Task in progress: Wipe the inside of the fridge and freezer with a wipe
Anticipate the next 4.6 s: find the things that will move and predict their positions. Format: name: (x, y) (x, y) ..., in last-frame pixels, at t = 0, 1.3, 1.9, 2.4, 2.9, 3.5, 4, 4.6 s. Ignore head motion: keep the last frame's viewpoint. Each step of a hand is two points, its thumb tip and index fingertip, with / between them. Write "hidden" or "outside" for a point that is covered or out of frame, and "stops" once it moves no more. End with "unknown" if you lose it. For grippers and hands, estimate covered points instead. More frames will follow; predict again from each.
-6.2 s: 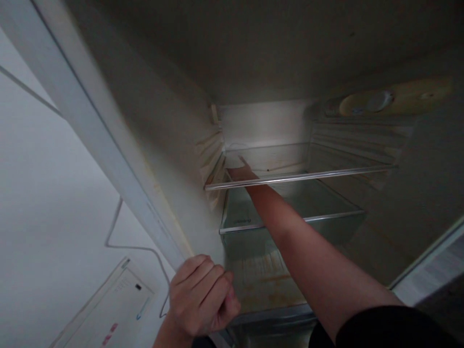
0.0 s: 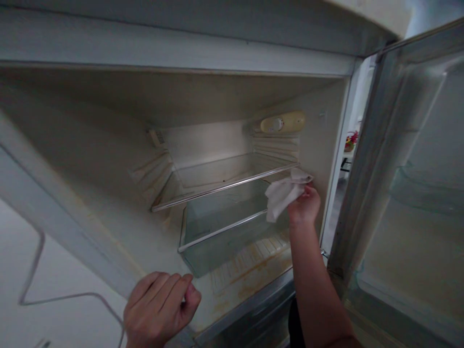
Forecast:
white wipe: (284, 192) hidden (256, 188) (234, 202) (229, 203) (233, 204) (226, 216) (196, 234)
left hand: (187, 279)/(194, 281) (187, 283)/(194, 283) (189, 280)/(195, 284) (190, 282)/(195, 289) (189, 285)/(195, 288) (189, 286)/(194, 291) (191, 284)/(195, 288) (190, 284)/(195, 285)

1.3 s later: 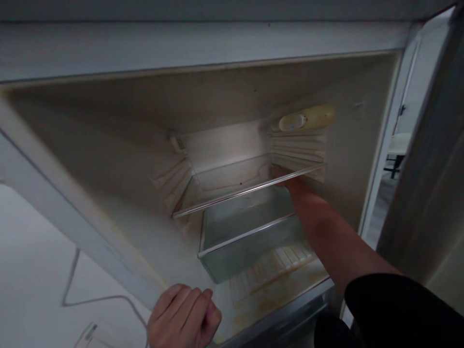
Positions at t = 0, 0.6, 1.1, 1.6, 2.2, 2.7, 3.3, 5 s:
white wipe: hidden (274, 191) (252, 205) (247, 206) (251, 208) (243, 221) (214, 239) hidden

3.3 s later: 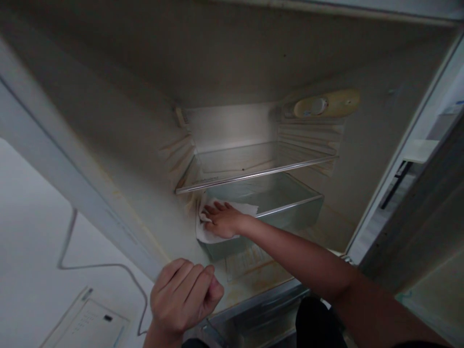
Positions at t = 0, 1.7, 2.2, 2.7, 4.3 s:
white wipe: (215, 220) hidden hidden (281, 191) hidden

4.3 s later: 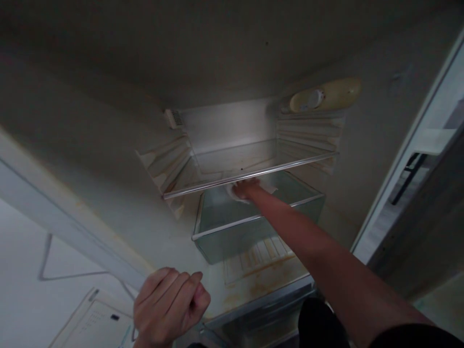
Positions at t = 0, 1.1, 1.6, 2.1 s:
white wipe: hidden (213, 231) (212, 254) (211, 276)
left hand: (197, 279)/(204, 279) (198, 281)/(204, 285) (201, 289)/(204, 287) (199, 284)/(204, 285)

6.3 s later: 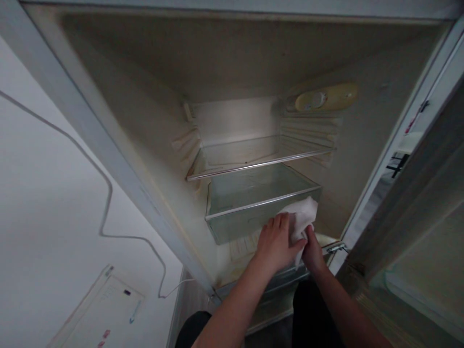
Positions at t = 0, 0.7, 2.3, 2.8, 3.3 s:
white wipe: (302, 218) (288, 247) hidden hidden (223, 248)
clear green-tinted crisper drawer: (259, 205) (259, 205) (259, 205) (273, 242) (269, 251)
left hand: (306, 241)/(296, 216) (306, 270)/(315, 253) outside/(300, 302) (247, 278)/(241, 283) (252, 279)/(241, 288)

